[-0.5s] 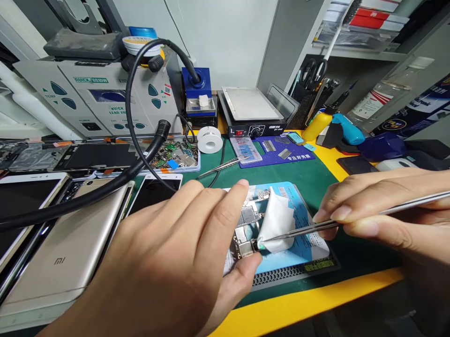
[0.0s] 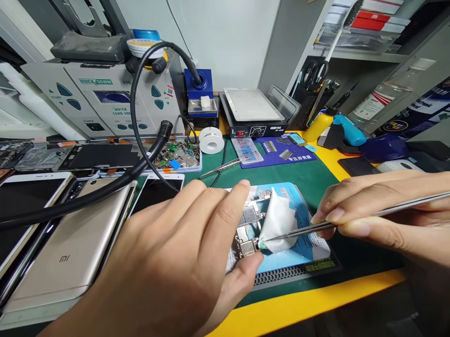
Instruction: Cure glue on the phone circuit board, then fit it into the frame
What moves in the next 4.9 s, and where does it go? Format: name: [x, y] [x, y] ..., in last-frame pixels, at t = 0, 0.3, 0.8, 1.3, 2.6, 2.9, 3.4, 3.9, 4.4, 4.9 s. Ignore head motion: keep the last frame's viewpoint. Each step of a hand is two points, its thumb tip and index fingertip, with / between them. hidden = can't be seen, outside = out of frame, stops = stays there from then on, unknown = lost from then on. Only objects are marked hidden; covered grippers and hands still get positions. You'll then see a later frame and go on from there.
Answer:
metal tweezers: [359, 217] [359, 217] [366, 177] [367, 173] [350, 198] [352, 194] [373, 178] [375, 177] [372, 175] [363, 174]
small white cleaning cloth: [278, 224] [277, 225] [289, 214] [292, 212] [283, 225] [285, 223] [297, 214] [304, 210] [302, 212] [295, 214]
phone circuit board: [249, 225] [249, 225] [256, 226] [259, 224] [251, 226] [251, 224] [258, 224] [260, 224] stops
left hand: [247, 238]/[243, 192] [247, 238]/[243, 192] [250, 239]/[246, 187] [245, 237]/[248, 185] [249, 239]/[244, 187] [245, 241]/[242, 190] [239, 240]/[242, 188] [236, 241]/[244, 187] [238, 241]/[247, 191] [235, 241]/[254, 186]
right hand: [337, 227]/[337, 231] [329, 223]/[332, 228] [338, 182]/[339, 182] [347, 179]/[348, 175] [321, 204]/[325, 211] [326, 204]/[333, 213] [343, 184]/[360, 202] [343, 180]/[355, 194] [348, 179]/[356, 198] [341, 180]/[342, 194]

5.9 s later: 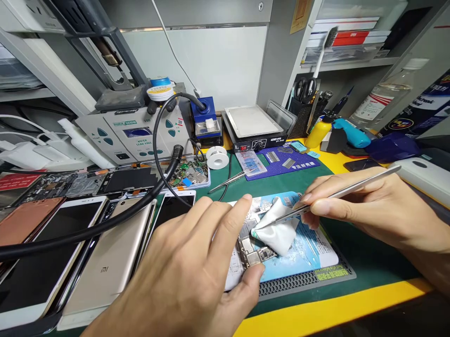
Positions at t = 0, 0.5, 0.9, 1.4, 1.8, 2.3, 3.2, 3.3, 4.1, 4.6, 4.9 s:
metal tweezers: [328, 198] [324, 193] [329, 190] [325, 200] [327, 199] [327, 201] [327, 204] [327, 201] [322, 199] [317, 204] [317, 198]
right hand: [308, 210]/[306, 205] [311, 204]/[308, 196] [317, 197]/[313, 187] [308, 212]/[307, 207] [314, 211]/[312, 202] [311, 215]/[307, 208] [311, 218]/[310, 212] [311, 215]/[308, 210] [313, 211]/[310, 206] [310, 216]/[305, 210] [306, 208]/[304, 206]

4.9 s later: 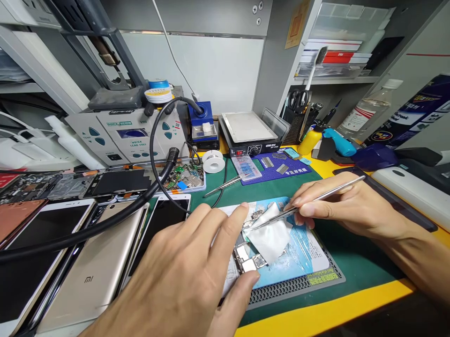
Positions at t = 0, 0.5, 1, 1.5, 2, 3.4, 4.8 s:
metal tweezers: [309, 203] [310, 206] [307, 203] [304, 207] [302, 210] [304, 208] [332, 163]
small white cleaning cloth: [269, 234] [270, 236] [267, 235] [264, 236] [262, 237] [263, 237] [272, 187]
phone circuit board: [251, 246] [251, 246] [254, 246] [255, 248] [255, 247] [256, 248] [259, 239]
left hand: [241, 257]/[251, 209] [242, 260]/[252, 213] [242, 261]/[252, 212] [241, 261]/[252, 212] [241, 261]/[252, 212] [243, 262]/[252, 211] [239, 260]/[246, 201]
right hand: [299, 213]/[298, 211] [300, 215]/[298, 213] [296, 215]/[293, 213] [296, 218]/[289, 214] [293, 224]/[289, 219] [295, 221]/[291, 216] [327, 158]/[324, 166]

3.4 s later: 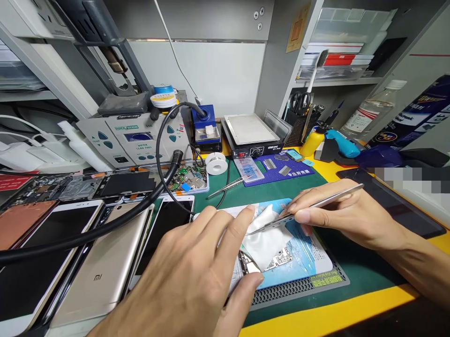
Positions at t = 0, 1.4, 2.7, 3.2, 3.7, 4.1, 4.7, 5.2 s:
metal tweezers: [307, 210] [334, 165] [367, 182] [355, 187] [351, 184] [361, 187] [352, 187] [362, 181]
small white cleaning cloth: [266, 238] [274, 189] [301, 232] [297, 237] [296, 236] [305, 239] [304, 239] [307, 235]
phone circuit board: [259, 249] [263, 240] [235, 191] [223, 189] [225, 187] [240, 232] [222, 244] [243, 250]
left hand: [247, 262]/[255, 212] [243, 260]/[249, 202] [208, 198]/[222, 200] [185, 182]/[229, 222] [191, 185]/[231, 217] [220, 222]/[226, 254] [201, 226]/[224, 271] [230, 270]/[261, 283]
right hand: [298, 223]/[294, 217] [329, 160]/[327, 168] [366, 181]/[351, 177] [348, 184]/[342, 183] [343, 185]/[334, 192] [355, 193]/[338, 197] [348, 189]/[332, 194] [358, 182]/[344, 188]

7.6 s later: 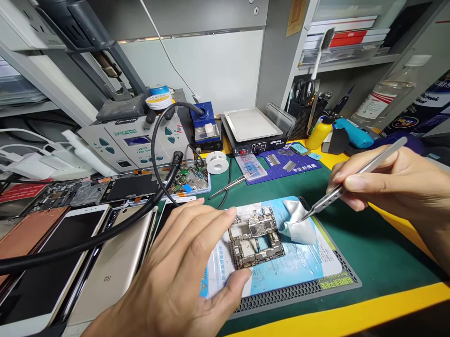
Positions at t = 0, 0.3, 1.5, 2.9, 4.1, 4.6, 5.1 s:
metal tweezers: [352, 180] [350, 180] [351, 167] [348, 172] hidden hidden [335, 165]
small white cleaning cloth: [299, 224] [298, 224] [295, 214] [296, 216] hidden hidden [286, 218]
left hand: [232, 262]/[233, 216] [231, 263]/[232, 215] [232, 257]/[236, 222] [231, 259]/[236, 220] [247, 289]/[235, 212] [247, 284]/[238, 209] [240, 286]/[235, 227]
right hand: [342, 185]/[336, 182] [343, 185]/[338, 181] [344, 169]/[338, 172] [339, 176]/[333, 174] unknown

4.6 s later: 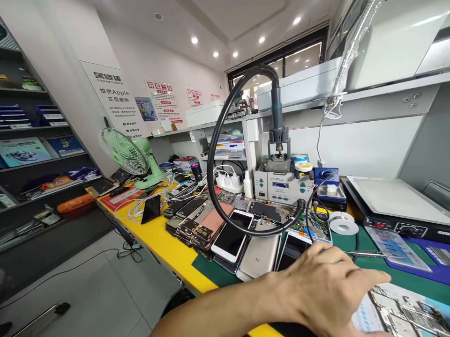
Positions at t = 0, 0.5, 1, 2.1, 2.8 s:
small white cleaning cloth: hidden outside outside [391, 254] [386, 261]
left hand: outside/[386, 273] outside/[385, 286] [389, 328]/[396, 292] [400, 242]/[383, 229] [398, 256]/[386, 244]

